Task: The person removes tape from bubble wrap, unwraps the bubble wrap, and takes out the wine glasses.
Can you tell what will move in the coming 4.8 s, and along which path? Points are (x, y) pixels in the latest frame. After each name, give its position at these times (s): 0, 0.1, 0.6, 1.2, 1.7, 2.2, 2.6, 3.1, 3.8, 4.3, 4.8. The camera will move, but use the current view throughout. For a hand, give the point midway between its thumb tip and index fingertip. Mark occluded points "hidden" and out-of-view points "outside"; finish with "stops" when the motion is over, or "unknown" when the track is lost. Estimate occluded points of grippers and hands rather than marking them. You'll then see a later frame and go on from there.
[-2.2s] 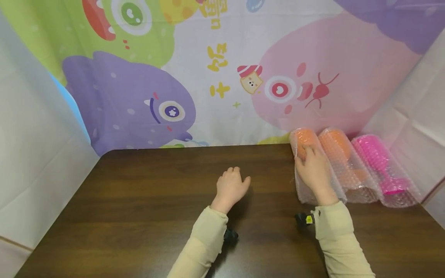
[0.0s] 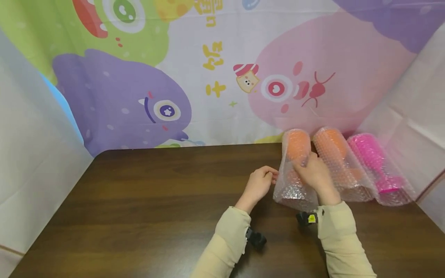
orange wine glass: (298, 159) (296, 159) (284, 163) (270, 166) (258, 170) (246, 179) (241, 186) (239, 190) stops
clear bubble wrap sheet: (296, 171) (294, 171) (282, 177) (268, 179) (259, 185) (247, 196) (243, 204) (241, 209) stops
left hand: (270, 171) (269, 171) (260, 173) (250, 170) (245, 173) (233, 183) (228, 191) (225, 196) (223, 194) (222, 168) (229, 159)
right hand: (298, 157) (295, 158) (284, 163) (271, 166) (265, 169) (250, 181) (246, 186) (246, 182) (243, 176) (239, 173) (239, 174)

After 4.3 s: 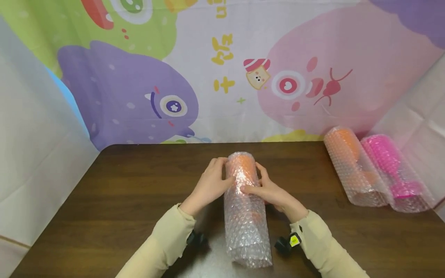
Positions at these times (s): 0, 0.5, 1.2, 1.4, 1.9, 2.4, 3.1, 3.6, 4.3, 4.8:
left hand: (229, 168) (236, 158) (234, 156) (237, 157) (235, 159) (237, 159) (233, 158) (233, 156) (229, 157) (229, 159)

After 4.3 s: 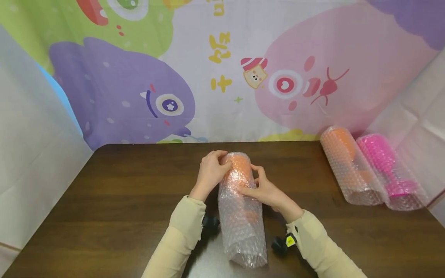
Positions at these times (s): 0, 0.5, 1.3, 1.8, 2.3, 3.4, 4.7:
clear bubble wrap sheet: (241, 211) (240, 211) (240, 214) (237, 213) (235, 214) (234, 213) (229, 212)
left hand: (226, 157) (227, 159) (222, 159) (220, 156) (220, 155) (207, 156) (198, 159)
right hand: (242, 174) (242, 175) (240, 177) (233, 170) stops

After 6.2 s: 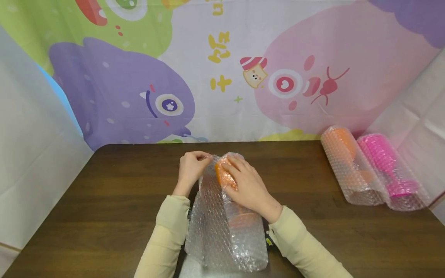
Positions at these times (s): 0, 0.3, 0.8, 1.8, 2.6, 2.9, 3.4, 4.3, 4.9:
left hand: (210, 156) (209, 156) (205, 157) (200, 158) (197, 157) stops
right hand: (222, 171) (221, 173) (222, 173) (225, 171) (228, 169) (231, 168) (237, 167) (252, 164) (254, 164)

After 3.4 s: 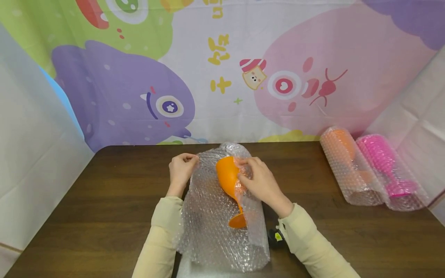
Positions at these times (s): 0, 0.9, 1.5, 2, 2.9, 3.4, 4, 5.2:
clear bubble wrap sheet: (224, 210) (227, 209) (231, 210) (234, 211) stops
right hand: (236, 167) (252, 165) (253, 165) (259, 165) (265, 164) (265, 162) (266, 161) (270, 165)

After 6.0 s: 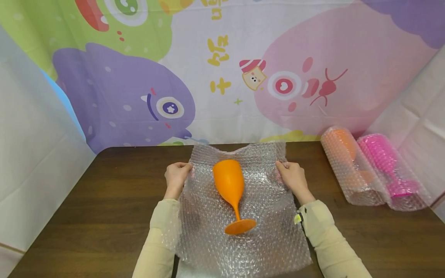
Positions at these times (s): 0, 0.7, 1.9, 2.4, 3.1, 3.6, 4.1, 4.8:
left hand: (191, 165) (187, 164) (187, 169) (186, 179) (184, 179) (182, 163) (218, 163) (222, 165)

